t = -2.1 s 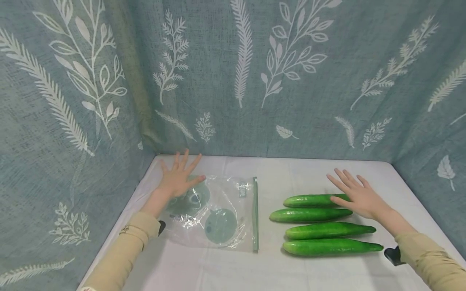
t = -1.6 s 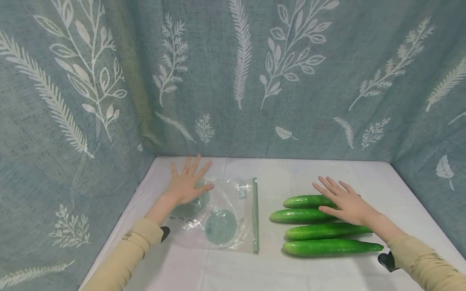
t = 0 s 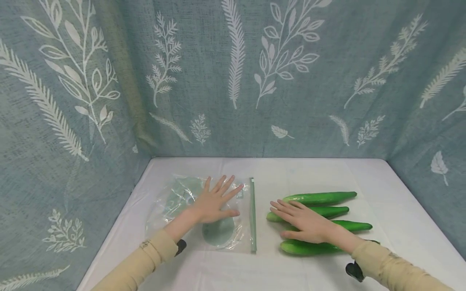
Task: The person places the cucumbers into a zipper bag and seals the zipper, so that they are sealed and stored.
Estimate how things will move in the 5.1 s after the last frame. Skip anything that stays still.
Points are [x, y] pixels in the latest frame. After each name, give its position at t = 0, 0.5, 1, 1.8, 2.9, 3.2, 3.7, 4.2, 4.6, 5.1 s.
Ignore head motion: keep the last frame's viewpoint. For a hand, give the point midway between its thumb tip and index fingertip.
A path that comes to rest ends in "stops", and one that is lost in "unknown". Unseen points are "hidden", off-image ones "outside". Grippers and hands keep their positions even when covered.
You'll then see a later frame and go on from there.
left hand: [232, 196] [241, 205] [245, 213] [244, 215] [240, 212] [237, 207] [233, 204] stops
right hand: [265, 218] [256, 222] [251, 228] [248, 230] [246, 228] [246, 228] [246, 227] [247, 227] [247, 227] [246, 222]

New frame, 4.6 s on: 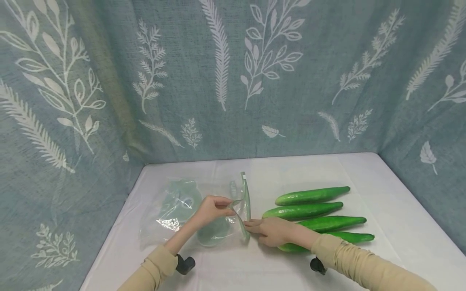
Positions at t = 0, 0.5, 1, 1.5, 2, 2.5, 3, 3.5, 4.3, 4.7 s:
right hand: [241, 229] [240, 223] [249, 214] [275, 195] [293, 184] [307, 178] [322, 177] [330, 182] [333, 188] [335, 193]

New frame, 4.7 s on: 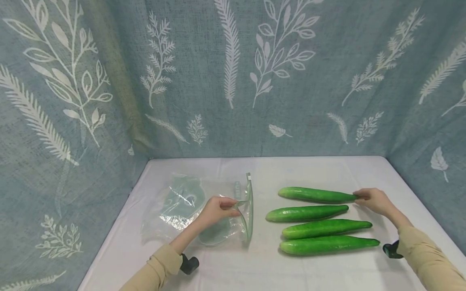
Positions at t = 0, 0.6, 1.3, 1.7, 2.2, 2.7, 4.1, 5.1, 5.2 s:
green cucumber: [317, 195] [318, 196] [321, 194] [323, 193] [322, 192] [318, 193] [289, 202] [267, 210] [264, 211]
left hand: [231, 206] [231, 205] [231, 206] [231, 206] [232, 205] [232, 205] [233, 201] [236, 199] [236, 198]
right hand: [342, 196] [340, 199] [343, 196] [345, 191] [345, 192] [342, 193] [314, 196] [288, 199] [286, 200]

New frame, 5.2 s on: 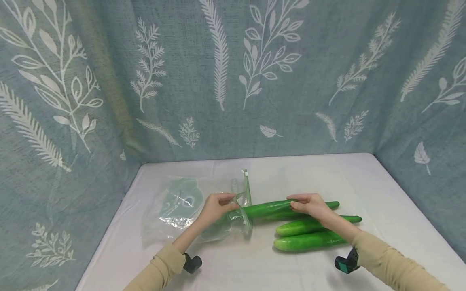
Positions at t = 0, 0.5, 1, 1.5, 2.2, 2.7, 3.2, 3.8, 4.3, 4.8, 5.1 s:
green cucumber: [257, 210] [248, 213] [237, 216] [224, 220] [216, 224] [213, 225] [212, 225] stops
right hand: [278, 199] [270, 200] [261, 205] [248, 212] [237, 218] [233, 219] [232, 219] [232, 217] [234, 215] [237, 215] [241, 215]

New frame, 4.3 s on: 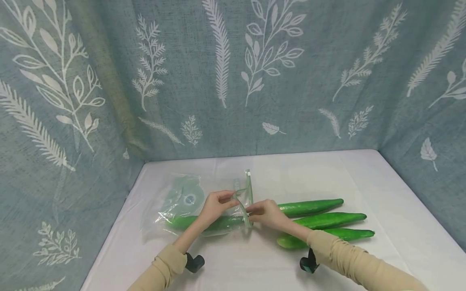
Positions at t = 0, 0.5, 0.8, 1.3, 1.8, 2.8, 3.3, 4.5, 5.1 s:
right hand: [236, 212] [239, 212] [244, 213] [251, 213] [260, 211] [285, 202] [294, 196] [321, 194] [323, 201]

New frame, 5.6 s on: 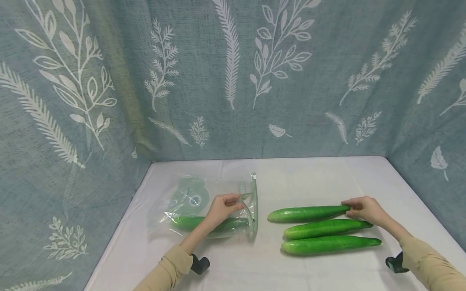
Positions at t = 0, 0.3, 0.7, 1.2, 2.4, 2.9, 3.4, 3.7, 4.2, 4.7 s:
green cucumber: [309, 213] [309, 213] [310, 212] [311, 207] [313, 207] [312, 201] [304, 199] [303, 200] [295, 203] [288, 203]
right hand: [330, 208] [331, 207] [332, 206] [336, 199] [338, 199] [337, 193] [331, 193] [327, 193] [320, 193] [314, 192]

